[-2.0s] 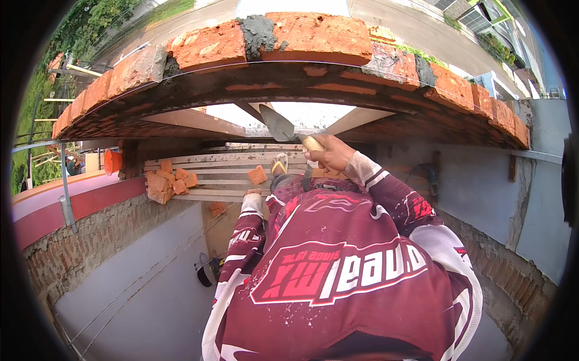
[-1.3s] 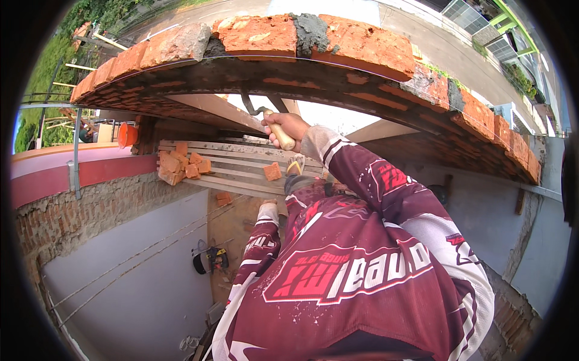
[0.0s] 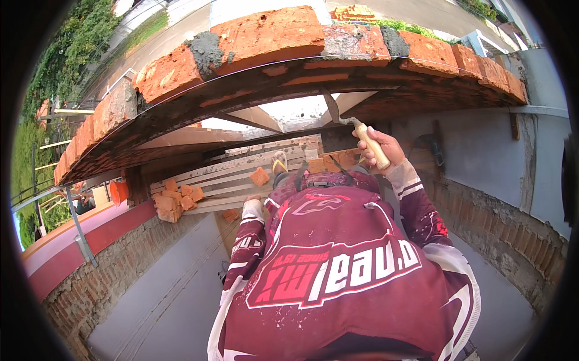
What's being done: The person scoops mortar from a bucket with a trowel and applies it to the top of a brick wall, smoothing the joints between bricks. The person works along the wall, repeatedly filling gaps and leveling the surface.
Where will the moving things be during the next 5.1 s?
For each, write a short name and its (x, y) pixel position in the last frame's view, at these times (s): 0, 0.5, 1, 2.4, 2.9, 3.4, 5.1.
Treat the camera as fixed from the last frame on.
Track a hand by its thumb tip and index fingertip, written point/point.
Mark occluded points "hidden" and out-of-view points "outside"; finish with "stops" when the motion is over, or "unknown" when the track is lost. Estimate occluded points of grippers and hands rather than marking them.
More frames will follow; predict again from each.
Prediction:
trowel with wooden handle: (351, 123) (411, 125) (410, 138) (211, 116) (161, 133) (135, 147) (149, 143)
left hand: (263, 202)/(259, 198) (255, 188)/(254, 187) (255, 179)/(254, 179) (273, 196)/(273, 198) (285, 209)/(286, 213) (285, 214)/(288, 217) (266, 211)/(268, 213)
right hand: (371, 127)/(357, 134) (428, 134)/(416, 136) (420, 146)/(411, 146) (228, 122)/(215, 107) (172, 137)/(164, 125) (143, 150)/(138, 139) (161, 148)/(151, 135)

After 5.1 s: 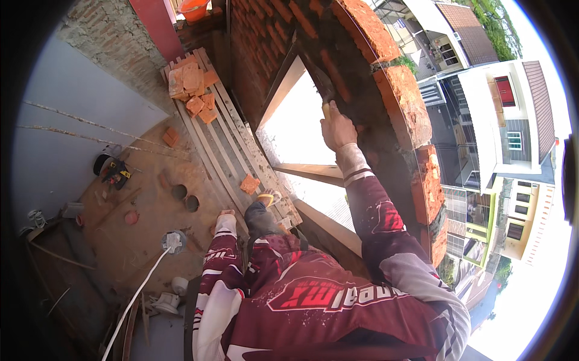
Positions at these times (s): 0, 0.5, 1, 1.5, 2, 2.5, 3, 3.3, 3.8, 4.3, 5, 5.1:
trowel with wooden handle: (326, 100) (328, 91) (304, 63) (329, 185) (347, 181) (330, 158) (339, 272) (335, 315) (348, 350) (400, 347) (309, 356) (304, 356)
left hand: (231, 211)/(229, 212) (230, 208)/(231, 210) (225, 216)/(226, 218) (234, 194)/(231, 195) (248, 205)/(245, 205) (232, 211)/(229, 210) (236, 192)/(232, 191) (289, 159)/(285, 160) (331, 126)/(331, 128) (298, 142)/(301, 145) (222, 173)/(223, 177) (220, 176)/(221, 180)
right hand: (324, 122)/(334, 102) (324, 115)/(333, 96) (299, 86)/(305, 72) (328, 212)/(334, 200) (340, 197)/(352, 184) (332, 181)/(332, 174) (329, 275)/(331, 279) (324, 313)/(324, 317) (345, 342)/(340, 343) (389, 344)/(388, 346) (307, 351)/(304, 351) (301, 352)/(297, 352)

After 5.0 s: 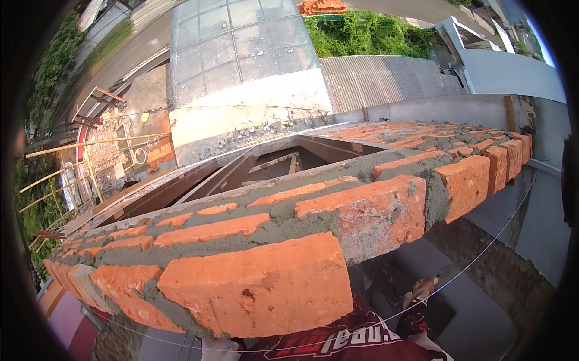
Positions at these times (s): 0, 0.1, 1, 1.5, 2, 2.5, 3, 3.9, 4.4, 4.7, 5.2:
trowel with wooden handle: (437, 279) (435, 280) hidden hidden (358, 225) (348, 217) (345, 213) (339, 197) (343, 192) (325, 203) (345, 201)
left hand: (206, 307)/(211, 302) (207, 309)/(213, 304) (228, 335)/(235, 329) (221, 306)/(229, 300) (166, 229)/(170, 216) (161, 220)/(165, 205) (225, 223)/(232, 225) (278, 254)/(274, 253) (290, 263)/(292, 256) (283, 268)/(284, 263) (264, 254)/(260, 252)
right hand: (432, 276)/(429, 278) (429, 281)/(426, 282) (402, 259)/(404, 261) (390, 251)/(395, 247) (363, 244)/(371, 234) (356, 234)/(366, 224) (359, 227)/(367, 216) (347, 206)/(352, 197) (347, 199)/(351, 188) (339, 212)/(342, 197) (348, 212)/(355, 200)

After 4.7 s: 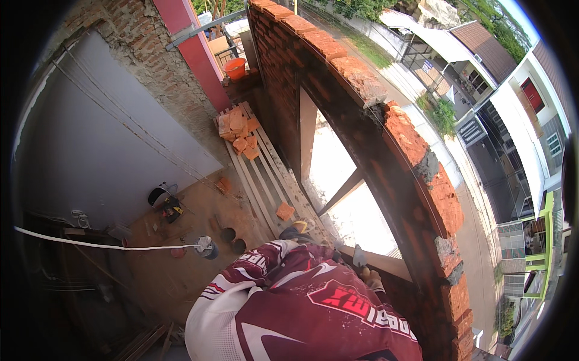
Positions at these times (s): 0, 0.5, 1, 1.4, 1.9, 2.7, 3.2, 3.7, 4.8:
trowel with wooden handle: (362, 264) (354, 283) (349, 287) (349, 287) (350, 289) (349, 290) (356, 284) (370, 267) (358, 276)
left hand: (305, 246)/(299, 248) (302, 229)/(296, 226) (302, 232)/(299, 233) (306, 220)/(302, 217) (316, 225)/(309, 221) (309, 230)/(304, 228) (299, 247)/(292, 239) (284, 272)/(280, 272) (277, 240)/(274, 237)
right hand: (361, 276)/(368, 275) (347, 289)/(354, 292) (339, 294)/(350, 296) (338, 292)/(356, 299) (338, 295)/(355, 298) (339, 296)/(346, 301) (350, 292)/(358, 295) (370, 279)/(378, 277) (353, 287)/(361, 287)

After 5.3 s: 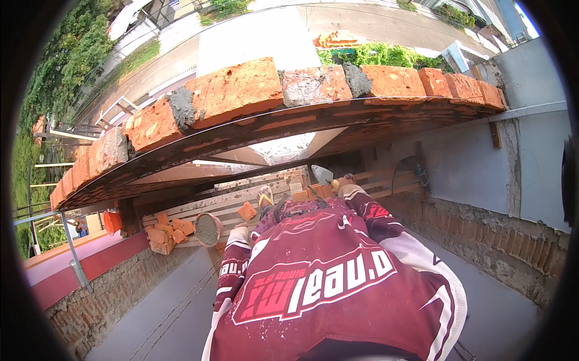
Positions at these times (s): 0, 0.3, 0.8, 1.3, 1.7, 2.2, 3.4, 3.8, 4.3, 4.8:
trowel with wooden handle: (330, 180) (334, 181) (344, 184) (346, 180) (331, 184) (338, 176) (364, 180) (388, 169) (398, 159) (379, 165)
orange bucket of mortar: (207, 229) (207, 229) (207, 229) (207, 229) (207, 229) (207, 229) (265, 194) (299, 189) (315, 196) (314, 196)
left hand: (248, 230)/(246, 229) (246, 223)/(246, 220) (254, 221)/(252, 216) (267, 219)/(264, 221) (242, 235)/(241, 242) (201, 241)/(211, 244) (269, 197)/(272, 204) (312, 183)/(312, 190) (335, 202)/(332, 205) (330, 201)/(328, 203)
right hand: (334, 193)/(343, 179) (338, 193)/(348, 172) (345, 197)/(350, 187) (353, 190)/(360, 180) (340, 190)/(343, 180) (346, 181)/(350, 176) (370, 192)/(377, 184) (395, 181)/(403, 175) (405, 169)/(410, 162) (390, 174)/(393, 167)

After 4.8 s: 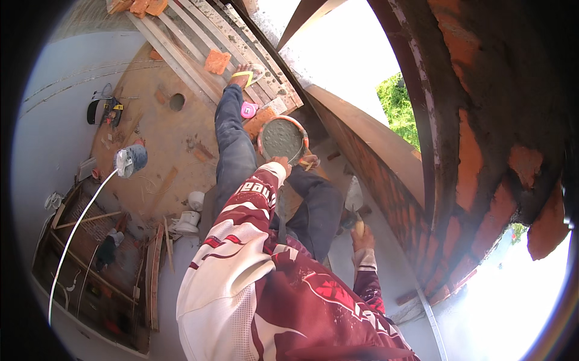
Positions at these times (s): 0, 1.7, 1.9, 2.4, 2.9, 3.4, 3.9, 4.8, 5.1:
trowel with wooden handle: (356, 211) (258, 238) (310, 248) (333, 227) (351, 237) (400, 277) (482, 338) (476, 317) (448, 317)
left hand: (287, 165)/(282, 162) (442, 281)/(452, 280) (457, 273)/(480, 265) (455, 255)/(500, 228) (445, 241)/(490, 213) (446, 243)/(487, 219) (452, 251)/(489, 226) (456, 258)/(488, 228) (458, 262)/(487, 229)
right hand: (352, 230)/(359, 228) (251, 236)/(246, 238) (306, 245)/(302, 246) (328, 229)/(329, 230) (347, 248)/(348, 243) (388, 288)/(398, 281) (480, 333)/(487, 326) (470, 311)/(475, 302) (439, 316)/(447, 308)

